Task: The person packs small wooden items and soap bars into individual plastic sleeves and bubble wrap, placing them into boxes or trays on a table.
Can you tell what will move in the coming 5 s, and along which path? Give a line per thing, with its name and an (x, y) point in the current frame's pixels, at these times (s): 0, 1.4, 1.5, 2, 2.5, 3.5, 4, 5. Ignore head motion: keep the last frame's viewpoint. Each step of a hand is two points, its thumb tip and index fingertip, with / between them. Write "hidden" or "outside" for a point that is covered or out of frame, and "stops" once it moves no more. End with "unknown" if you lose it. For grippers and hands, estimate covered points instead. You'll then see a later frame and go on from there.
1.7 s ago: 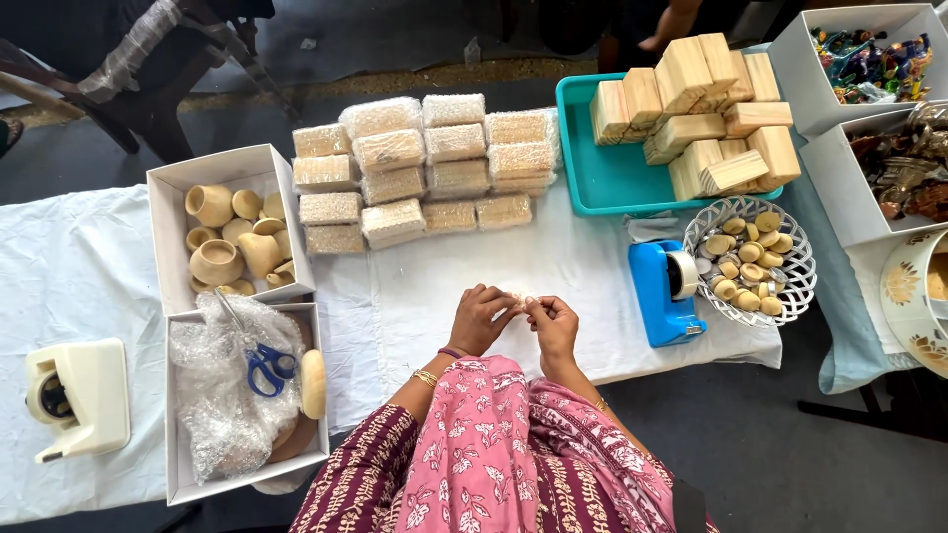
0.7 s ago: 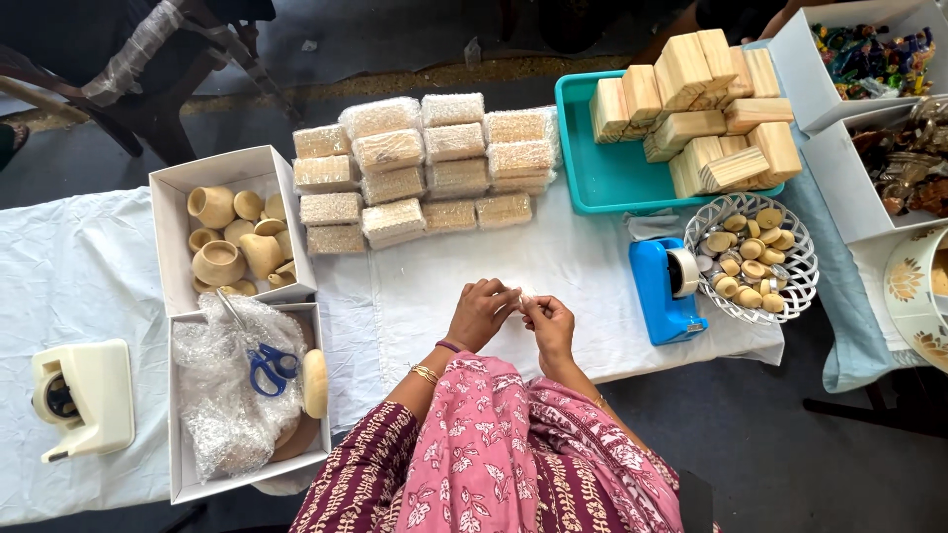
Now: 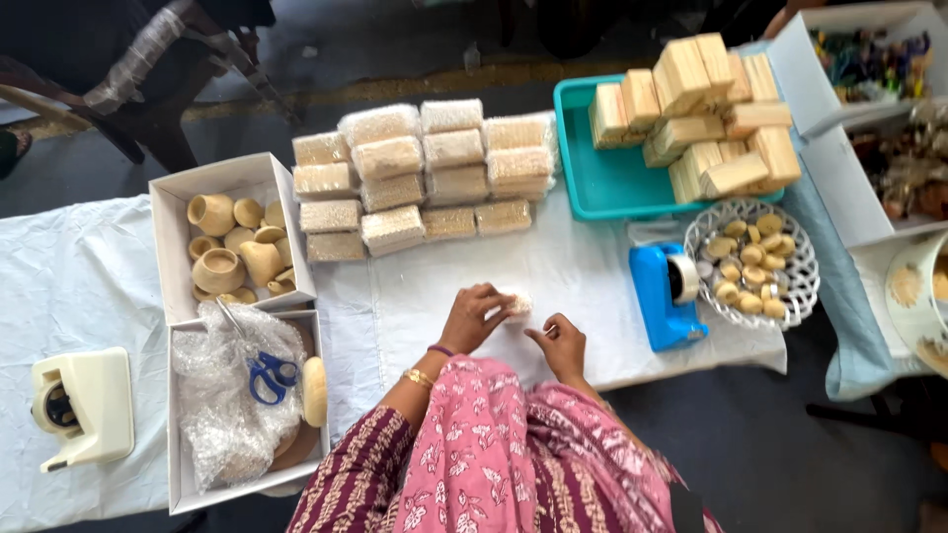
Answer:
bubble-wrapped wooden block: (514, 305) (516, 298) (517, 297) (518, 292) (515, 285) (513, 290) (513, 293) (498, 301)
left hand: (511, 309)/(513, 297) (527, 319)/(510, 278) (527, 320)/(510, 279) (518, 320)/(522, 280) (504, 303)/(518, 274) (515, 314)/(520, 279) (509, 314)/(513, 273) (501, 321)/(501, 288)
right hand: (525, 331)/(544, 328) (617, 316)/(622, 303) (677, 317)/(684, 311) (689, 319)/(696, 321) (702, 330)/(707, 328) (688, 358)/(690, 357) (554, 326)/(557, 322) (510, 315)/(537, 304)

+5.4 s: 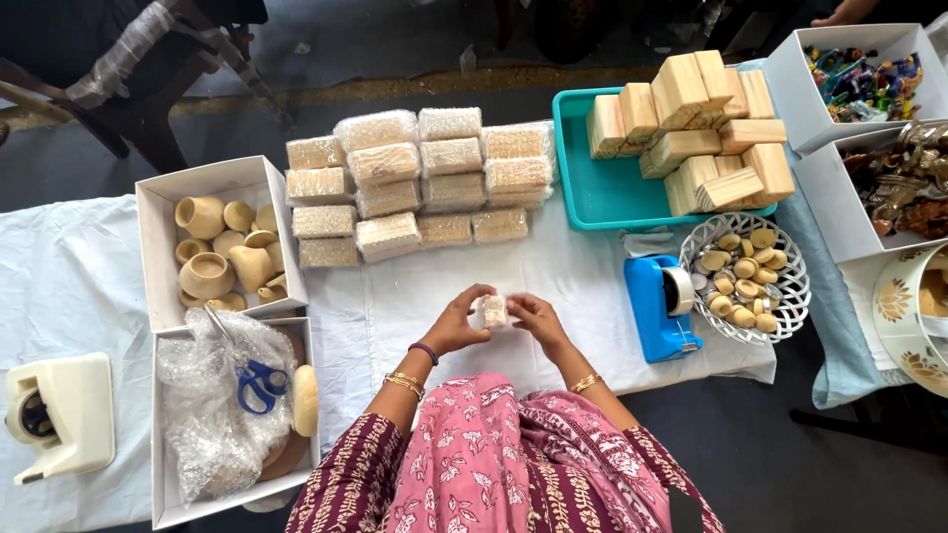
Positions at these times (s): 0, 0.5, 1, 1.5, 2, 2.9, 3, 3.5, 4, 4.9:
bubble-wrapped wooden block: (492, 311) (478, 323) (481, 323) (485, 271) (455, 223) stops
left hand: (489, 333)/(492, 296) (471, 342)/(466, 294) (473, 339)/(464, 296) (407, 269)/(391, 225) (384, 245)/(391, 227) (394, 267)/(401, 230) (423, 276)/(417, 240) (410, 314)/(402, 296) (252, 376)/(235, 368) (457, 356)/(435, 315)
right hand: (509, 305)/(505, 300) (490, 348)/(480, 299) (503, 340)/(502, 301) (500, 295)/(508, 261) (474, 245)/(477, 210) (481, 259)/(488, 215) (493, 293)/(497, 253) (580, 307)/(580, 292) (526, 310)/(526, 300) (688, 162)/(692, 139)

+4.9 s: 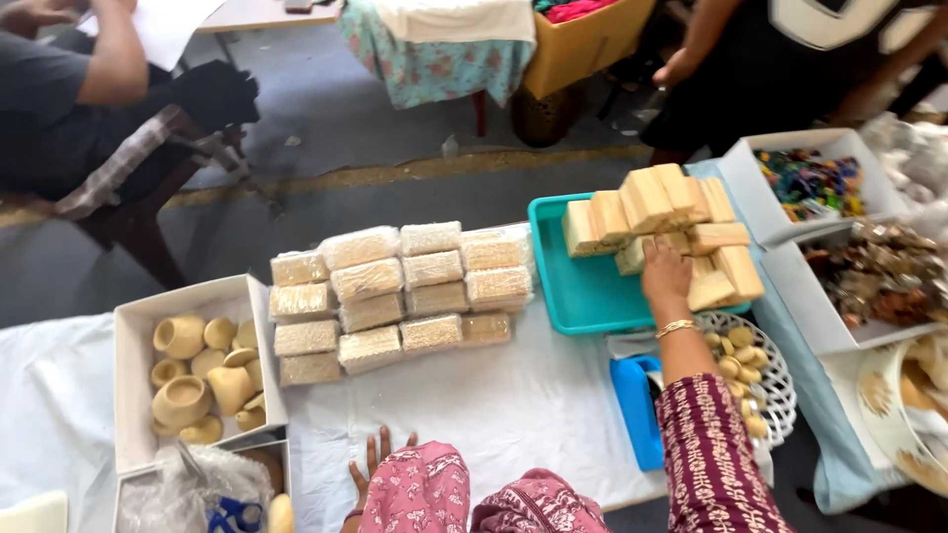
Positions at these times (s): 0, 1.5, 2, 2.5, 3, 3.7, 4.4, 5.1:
bare wooden block: (659, 247) (459, 437) (476, 439) (474, 424) (471, 430) (491, 431) (474, 417) (479, 422)
small grey-white cloth: (631, 345) (631, 345) (618, 343) (501, 413) (498, 418) (527, 450) (465, 439) (464, 449)
left hand: (432, 473)/(407, 431) outside/(219, 520) (399, 518)/(393, 497) (470, 448)/(452, 404) (461, 450)/(453, 414) (482, 454)/(464, 417) (465, 439)/(456, 424) (466, 440)/(458, 425)
right hand: (650, 258)/(652, 236) (446, 454)/(440, 406) (588, 365)/(608, 349) (481, 429)/(471, 415) (490, 426)/(476, 418) (528, 457)/(522, 441) (477, 437)/(462, 424) (475, 439)/(459, 427)

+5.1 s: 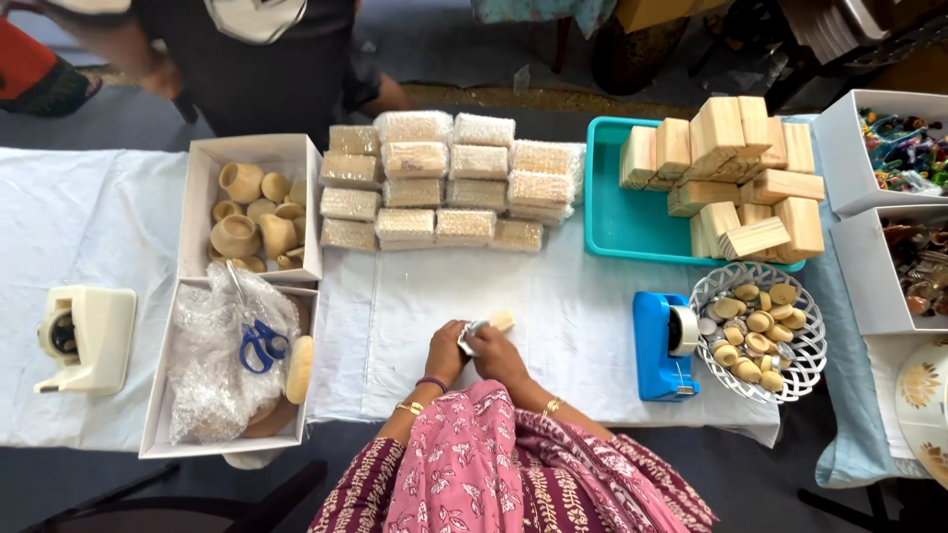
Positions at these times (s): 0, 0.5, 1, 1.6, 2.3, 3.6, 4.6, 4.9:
small grey-white cloth: (471, 336) (535, 299) (472, 327) (541, 302) (511, 311) (529, 301) (476, 340) (560, 296)
left hand: (475, 344)/(471, 329) (482, 341)/(469, 309) (477, 344)/(471, 318) (483, 348)/(475, 330) (478, 345)/(469, 325) (485, 344)/(469, 321) (482, 356)/(469, 328) (487, 342)/(474, 331)
right hand: (483, 344)/(470, 329) (528, 310)/(527, 295) (475, 343)/(463, 329) (537, 312)/(532, 297) (507, 328)/(497, 312) (528, 306)/(529, 298) (488, 352)/(479, 336) (551, 298)/(554, 290)

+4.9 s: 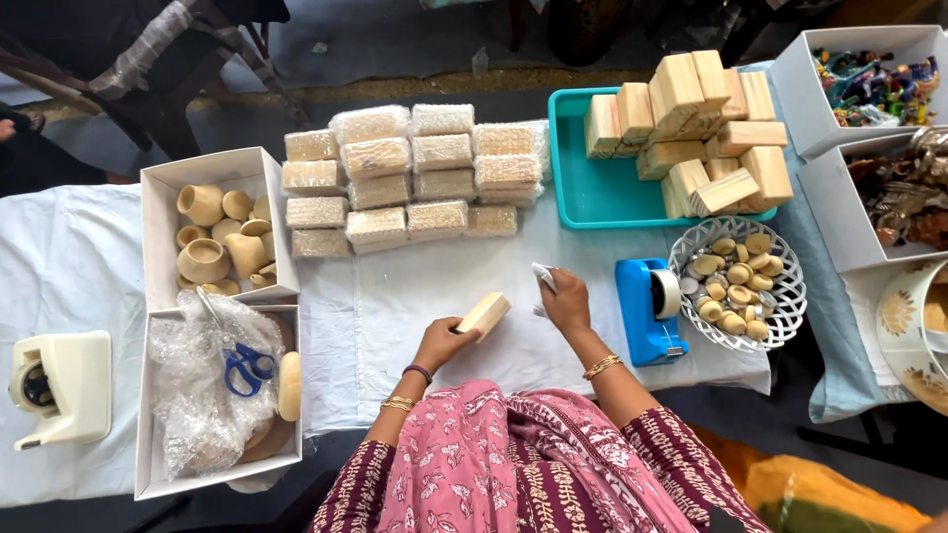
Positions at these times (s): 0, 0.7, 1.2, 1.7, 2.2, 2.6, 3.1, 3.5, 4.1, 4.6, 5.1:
bare wooden block: (481, 317) (473, 311) (475, 311) (467, 309) (472, 310) (466, 316) (463, 318) (473, 317) (476, 310) (464, 327) (477, 321)
small grey-white cloth: (544, 277) (458, 327) (454, 329) (487, 301) (504, 298) (475, 298) (473, 301) (529, 278) (487, 289) (481, 309) (465, 328)
left hand: (479, 332)/(466, 323) (459, 340)/(453, 321) (463, 339)/(452, 330) (468, 332)/(445, 310) (466, 339)/(449, 314) (467, 340)/(450, 316) (467, 341)/(450, 322) (470, 339)/(459, 342) (478, 338)/(463, 319) (469, 341)/(459, 321) (466, 338)/(461, 327)
right hand: (537, 281)/(539, 272) (466, 333)/(461, 321) (463, 336)/(459, 327) (487, 310)/(481, 295) (502, 304)/(501, 295) (475, 309)/(470, 297) (467, 314)/(466, 305) (525, 285)/(526, 271) (488, 322)/(477, 309) (474, 325)/(470, 304) (468, 339)/(462, 325)

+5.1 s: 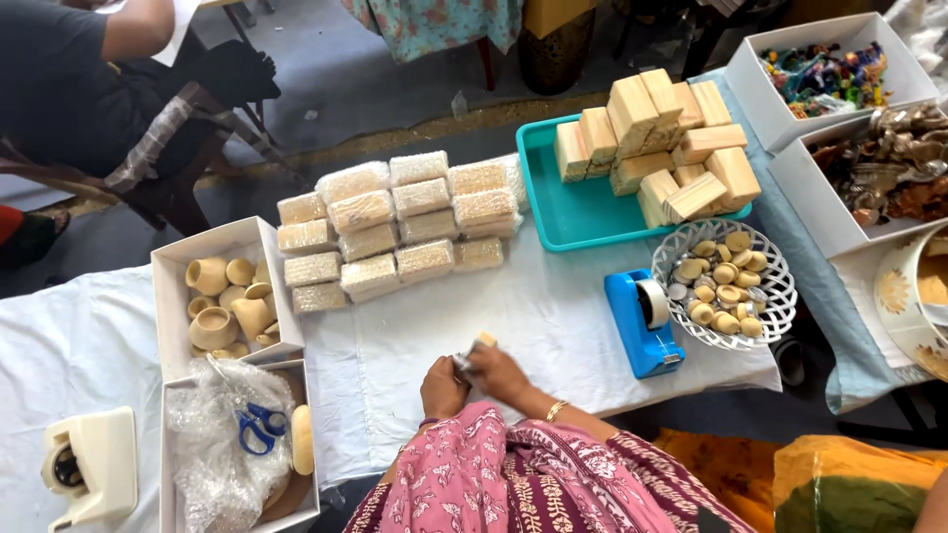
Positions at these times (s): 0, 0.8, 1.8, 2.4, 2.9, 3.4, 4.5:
bare wooden block: (476, 352) (464, 315) (443, 306) (442, 327) (427, 335) (481, 350) (490, 347)
small grey-white cloth: (464, 361) (462, 309) (466, 310) (461, 312) (457, 353) (482, 287) (462, 302)
left hand: (467, 371)/(461, 361) (447, 312)/(470, 302) (431, 314)/(446, 302) (429, 334)/(440, 310) (410, 343)/(417, 307) (462, 323)/(468, 307) (457, 331)/(470, 310)
right hand: (468, 371)/(460, 358) (465, 330)/(464, 288) (465, 324)/(468, 287) (462, 336)/(465, 297) (461, 373)/(462, 328) (492, 283)/(474, 282) (454, 318)/(456, 273)

